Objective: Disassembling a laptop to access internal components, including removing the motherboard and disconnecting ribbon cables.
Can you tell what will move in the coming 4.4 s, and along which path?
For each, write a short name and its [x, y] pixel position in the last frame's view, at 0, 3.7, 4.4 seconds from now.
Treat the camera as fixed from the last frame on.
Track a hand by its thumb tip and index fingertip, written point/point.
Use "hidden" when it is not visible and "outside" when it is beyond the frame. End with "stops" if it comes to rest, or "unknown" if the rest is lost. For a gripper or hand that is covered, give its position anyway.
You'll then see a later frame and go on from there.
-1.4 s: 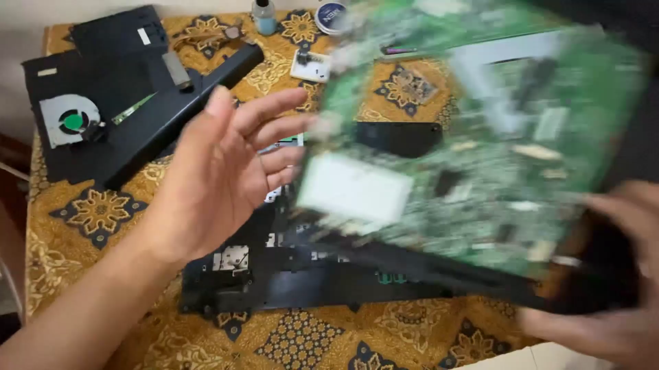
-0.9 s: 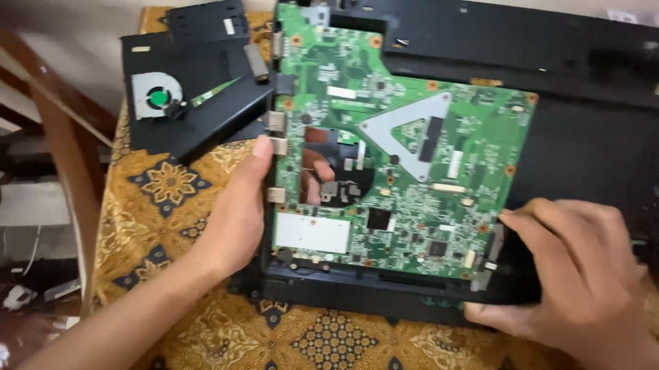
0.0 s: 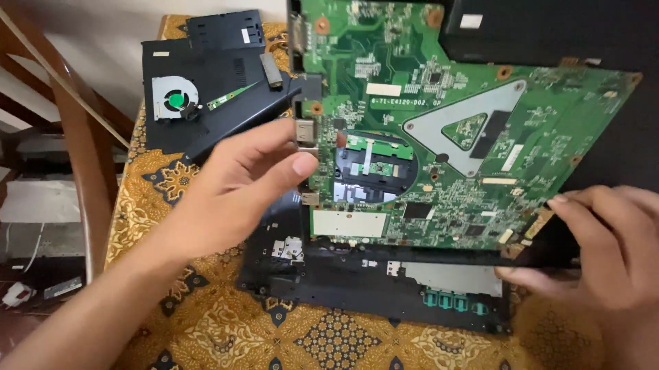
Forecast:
black laptop base with green motherboard: [520, 139] [477, 154] [550, 131]
left hand: [309, 157]/[295, 181] [327, 181]/[343, 163] [352, 109]/[325, 144]
right hand: [501, 273]/[557, 194] [514, 168]/[582, 151] [513, 272]/[566, 189]

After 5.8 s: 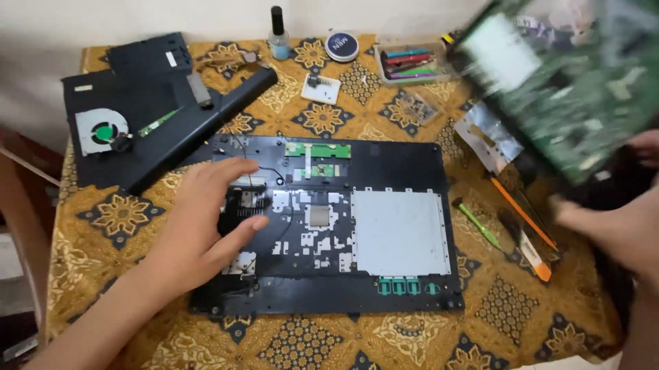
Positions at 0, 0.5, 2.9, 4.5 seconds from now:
black laptop base with green motherboard: [582, 87] [372, 114] [648, 218] [543, 164]
lime green precision screwdriver: [479, 225] [479, 225] [479, 225] [470, 202]
left hand: [263, 211]/[256, 162] [195, 125]/[246, 138] [558, 207]/[542, 218] [260, 254]/[259, 201]
right hand: [567, 205]/[597, 165] [401, 240]/[410, 158] outside [480, 216]/[478, 194]

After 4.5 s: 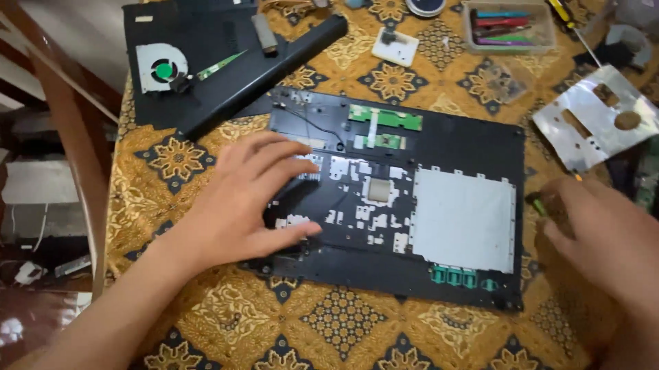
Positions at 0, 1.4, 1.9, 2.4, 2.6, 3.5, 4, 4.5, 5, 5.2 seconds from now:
lime green precision screwdriver: [539, 207] hidden hidden [579, 196] [561, 188] [413, 111] [413, 106] [413, 106] [426, 119] [424, 136]
thin black wire: [314, 125] [271, 138] [158, 221] hidden hidden [248, 101] stops
left hand: [317, 230]/[319, 174] [263, 219]/[268, 143] [178, 187]/[146, 158] [298, 144]/[287, 100] [339, 117]/[339, 101] [363, 107]/[369, 105] [361, 107]/[370, 105] [361, 105]/[370, 105] [364, 114]/[361, 108] [361, 127]/[366, 111]
right hand: [547, 224]/[548, 198] [518, 196]/[525, 188] unknown

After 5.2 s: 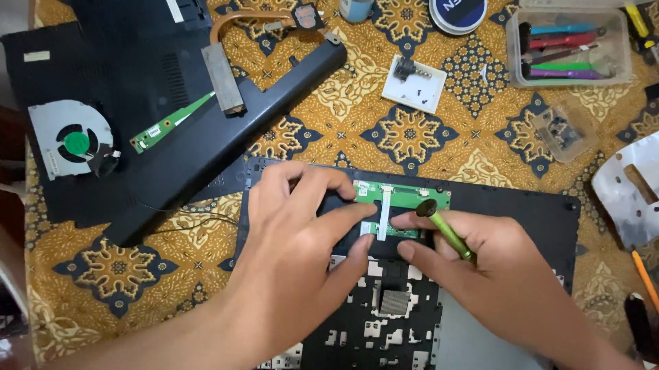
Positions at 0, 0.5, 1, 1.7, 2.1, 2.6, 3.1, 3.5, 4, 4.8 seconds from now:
lime green precision screwdriver: [450, 234] [446, 219] [432, 209] [424, 212] [445, 206] [448, 204] [457, 192] [436, 196] [421, 195] [414, 197]
left hand: [366, 237]/[371, 209] [362, 244]/[382, 217] [379, 214]/[376, 220] [375, 219]/[373, 230] [375, 229]/[371, 225] [370, 208]/[381, 196] [373, 194]/[382, 177] [385, 199]/[386, 191] [383, 196]/[385, 192] [385, 192]/[378, 187]
right hand: [408, 247]/[395, 230] [400, 230]/[394, 236] [386, 219]/[405, 244] [388, 227]/[405, 251] [401, 216]/[404, 234] [406, 211]/[458, 241] [413, 202]/[472, 228] [406, 203]/[427, 219] [406, 202]/[412, 206] [404, 204]/[402, 191]

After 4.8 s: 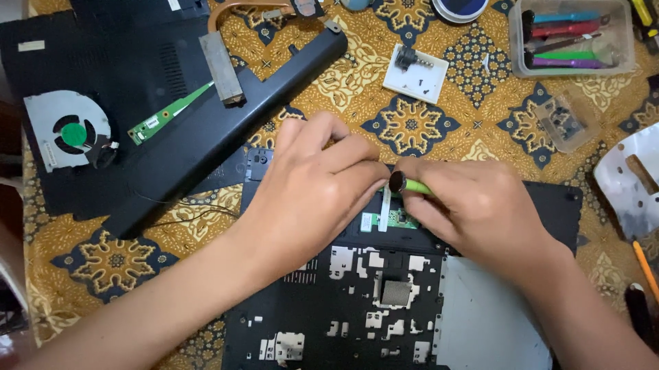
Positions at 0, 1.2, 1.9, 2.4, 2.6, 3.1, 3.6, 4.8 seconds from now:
lime green precision screwdriver: [416, 186] [547, 174] [542, 185] [490, 174] [488, 173] [498, 165] [507, 171] [505, 170]
left hand: [387, 181]/[380, 176] [361, 194]/[361, 172] [359, 187]/[358, 169] [408, 225]/[418, 186] [398, 220]/[419, 186] [399, 229]/[417, 183] [373, 218]/[411, 183] [373, 217]/[409, 179]
right hand: [406, 193]/[404, 181] [532, 166]/[638, 150] [545, 155]/[532, 164] [439, 201]/[439, 187] [438, 200]/[436, 186] [440, 201]/[440, 186] stops

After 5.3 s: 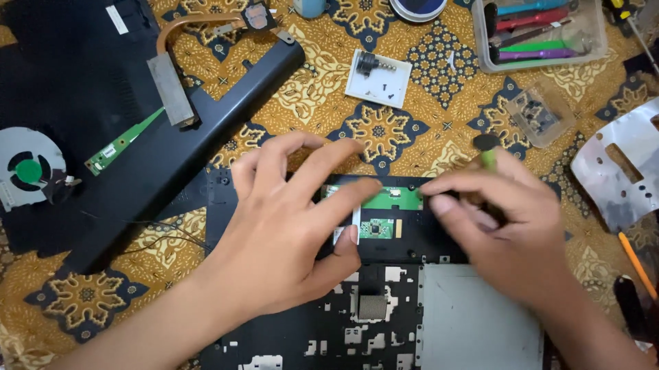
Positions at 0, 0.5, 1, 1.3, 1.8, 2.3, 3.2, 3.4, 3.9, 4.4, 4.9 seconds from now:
lime green precision screwdriver: [490, 168] [469, 190] [466, 201] [458, 210] [466, 189] [469, 176] [510, 182] [510, 183] [495, 188] [489, 187] [484, 193]
left hand: [344, 230]/[373, 191] [351, 233]/[387, 208] [350, 240]/[380, 200] [350, 239]/[383, 199] [348, 246]/[379, 205] [349, 247]/[379, 199] [327, 214]/[329, 189] [327, 211]/[326, 190] [324, 215]/[317, 184] [315, 220]/[316, 187] [299, 210]/[314, 184]
right hand: [433, 200]/[429, 188] [426, 209]/[406, 197] [431, 213]/[407, 198] [424, 222]/[406, 199] [419, 206]/[415, 185] [416, 199]/[416, 180] [487, 181]/[538, 165] [489, 166]/[562, 163] [438, 184]/[481, 173] [448, 192]/[534, 149] [440, 193]/[528, 171]

